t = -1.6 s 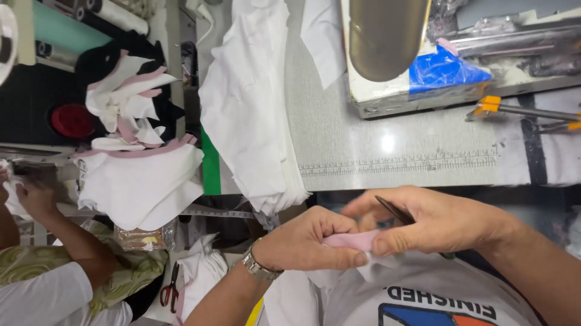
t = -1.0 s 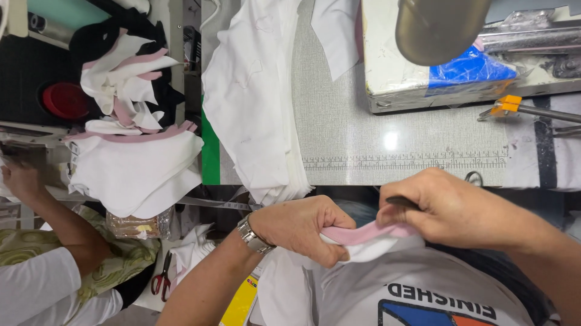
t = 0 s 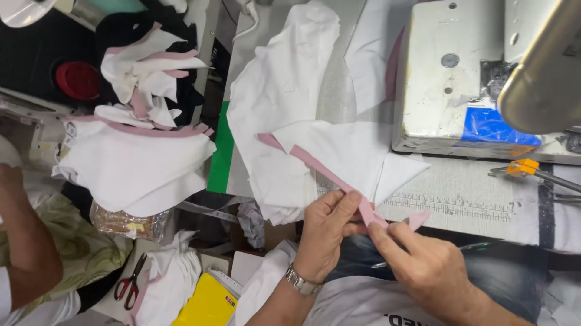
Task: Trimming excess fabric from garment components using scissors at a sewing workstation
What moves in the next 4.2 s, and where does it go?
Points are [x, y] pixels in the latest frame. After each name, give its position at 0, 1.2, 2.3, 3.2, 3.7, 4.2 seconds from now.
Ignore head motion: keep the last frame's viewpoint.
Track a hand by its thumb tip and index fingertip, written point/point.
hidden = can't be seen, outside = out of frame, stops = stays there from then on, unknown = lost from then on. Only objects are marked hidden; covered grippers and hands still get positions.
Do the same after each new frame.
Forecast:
white fabric piece with pink trim: [345, 163] [364, 174] [375, 175] [382, 175] [390, 179] [376, 185]
scissors with green-wrapped handle: [427, 255] [428, 228] [449, 232] [456, 232] [480, 235] [464, 239]
left hand: [357, 194]/[359, 207] [376, 213]/[377, 213] [392, 199]/[405, 201] [406, 210]/[409, 204] [406, 208]/[414, 202] [394, 206]/[397, 207]
right hand: [387, 239]/[373, 224] [391, 211]/[399, 222] [432, 227]/[420, 220] [426, 222]/[413, 214] [443, 221]/[433, 217] [420, 223]/[421, 231]

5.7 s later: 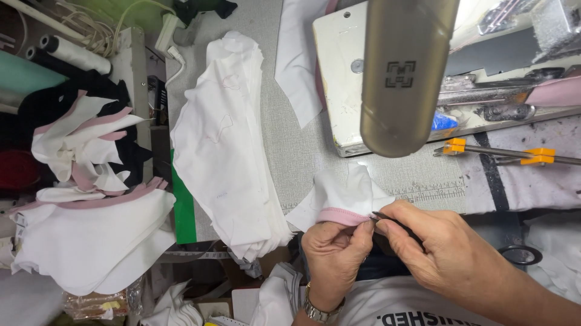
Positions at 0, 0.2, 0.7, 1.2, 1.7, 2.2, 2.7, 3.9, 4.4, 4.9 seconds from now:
white fabric piece with pink trim: [345, 199] [352, 203] [338, 207] [351, 196] [346, 195] [346, 195] [358, 200] [342, 203] [384, 246] [365, 242]
scissors with green-wrapped handle: [418, 237] [470, 172] [414, 230] [401, 266] [415, 232] [417, 230] [490, 194] hidden [435, 198] [399, 259]
left hand: [371, 222]/[370, 230] [377, 228]/[365, 252] [368, 224]/[362, 221] [362, 217]/[361, 224] [359, 219]/[365, 219] [362, 217]/[367, 220] [369, 226]/[375, 225] [354, 225]/[345, 198] [360, 233]/[362, 243] [356, 221]/[365, 229]
right hand: [383, 231]/[384, 236] [448, 178]/[446, 195] [375, 227]/[380, 235] [358, 259]/[358, 261] [391, 229]/[375, 232] [381, 226]/[374, 232] [484, 167]/[467, 176] [354, 232]/[359, 198] [398, 204]/[388, 201] [396, 265]/[394, 278]

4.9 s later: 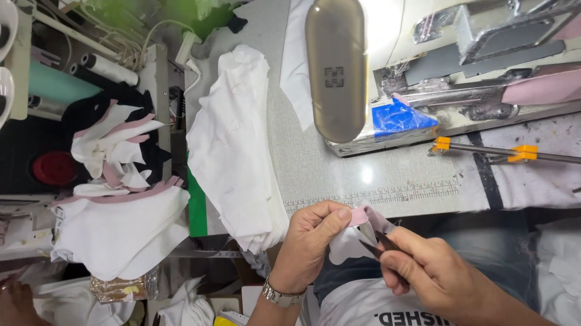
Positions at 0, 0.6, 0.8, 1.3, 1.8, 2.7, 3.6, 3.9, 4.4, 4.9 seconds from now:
white fabric piece with pink trim: [356, 232] [355, 236] [360, 234] [357, 250] [353, 274] [349, 246] [352, 260] [361, 275] [354, 249] [355, 251]
scissors with green-wrapped handle: [390, 250] [395, 242] [396, 241] [391, 271] [388, 290] [377, 263] [385, 280] [462, 234] [386, 272] [387, 266]
left hand: [347, 212]/[356, 220] [353, 215]/[359, 228] [360, 218]/[362, 228] [361, 273]/[350, 277] [362, 306]/[345, 310] [349, 264]/[348, 258] [358, 285]/[338, 302] [354, 304]/[369, 299] [337, 256]/[342, 268] [347, 261]/[347, 274]
right hand: [386, 255]/[385, 268] [385, 246]/[391, 259] [384, 245]/[387, 256] [381, 273]/[389, 285] [380, 293]/[367, 297] [380, 272]/[381, 277] [381, 281]/[388, 291] [458, 224]/[453, 231] [386, 278]/[386, 286] [379, 271]/[383, 279]

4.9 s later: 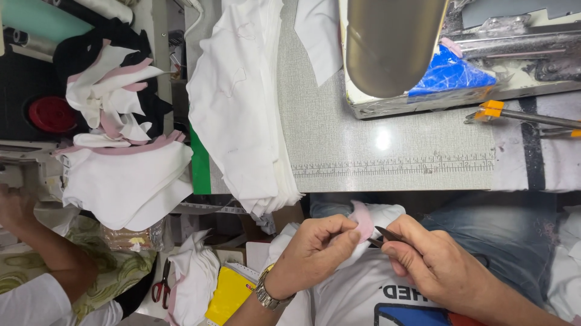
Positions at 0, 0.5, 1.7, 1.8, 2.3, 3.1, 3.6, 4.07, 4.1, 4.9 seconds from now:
white fabric piece with pink trim: [368, 225] [360, 241] [341, 218] [320, 178] [326, 149] [247, 157] [264, 156] [292, 157] [292, 157] [300, 158]
scissors with green-wrapped handle: [399, 243] [396, 260] [416, 164] [422, 146] [439, 188] [379, 148] [379, 136] stops
left hand: [357, 234]/[356, 247] [366, 268]/[343, 269] [315, 201]/[315, 213] [261, 158]/[265, 160] [350, 152]/[344, 176] [267, 146]/[281, 151] [306, 161]/[322, 155] [333, 164]/[333, 175] [334, 164]/[335, 169] [331, 163]/[327, 159]
right hand: [390, 246]/[393, 254] [387, 260]/[396, 268] [365, 189]/[367, 193] [373, 158]/[369, 158] [371, 204]/[348, 184] [337, 152]/[320, 128] [326, 167]/[321, 157] [343, 167]/[343, 162] [345, 167]/[345, 163] [349, 225]/[353, 233]

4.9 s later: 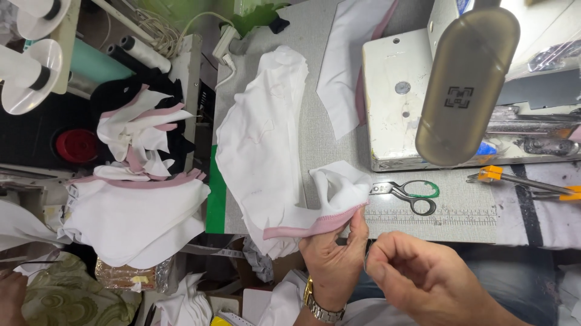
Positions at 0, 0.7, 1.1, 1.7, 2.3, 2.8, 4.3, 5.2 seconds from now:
white fabric piece with pink trim: [329, 204] [334, 187] [338, 179] [370, 177] [372, 182] [383, 197] [392, 192] [392, 191]
scissors with green-wrapped handle: [396, 188] [396, 188] [406, 197] [425, 213] [434, 214] hidden [422, 255] [432, 231]
left hand: [357, 209]/[353, 206] [329, 199]/[346, 202] [331, 187]/[344, 190] [380, 194]/[387, 184] [387, 203]/[388, 192] [392, 220]/[400, 211] [370, 205]/[380, 230] [381, 211]/[388, 204]
right hand: [374, 269]/[377, 277] [403, 226]/[389, 204] [394, 202]/[381, 193] [416, 224]/[396, 208] [410, 214]/[392, 204] [474, 213]/[448, 206] [381, 242]/[376, 241] [404, 227]/[391, 222]

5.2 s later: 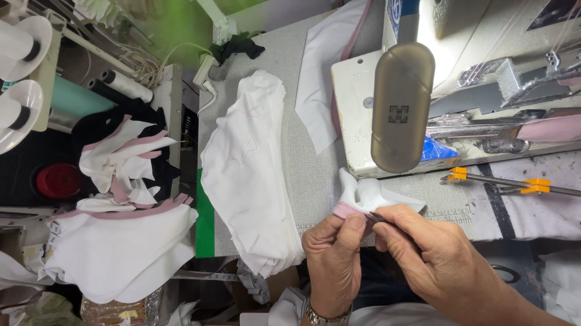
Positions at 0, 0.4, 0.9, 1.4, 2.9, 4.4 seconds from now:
white fabric piece with pink trim: [368, 199] [366, 199] [396, 199] [388, 203] [372, 248] [378, 247]
scissors with green-wrapped handle: [407, 234] [389, 225] [424, 216] [419, 251] [443, 278] [416, 263]
left hand: [360, 220]/[366, 212] [366, 222]/[374, 227] [347, 222]/[364, 228] [356, 229]/[364, 197] [374, 237]/[376, 248] [386, 262]/[383, 261]
right hand: [382, 233]/[370, 229] [378, 225]/[372, 235] [415, 220]/[404, 217] [392, 245]/[397, 235] [444, 262]/[414, 274] [408, 268]/[416, 285]

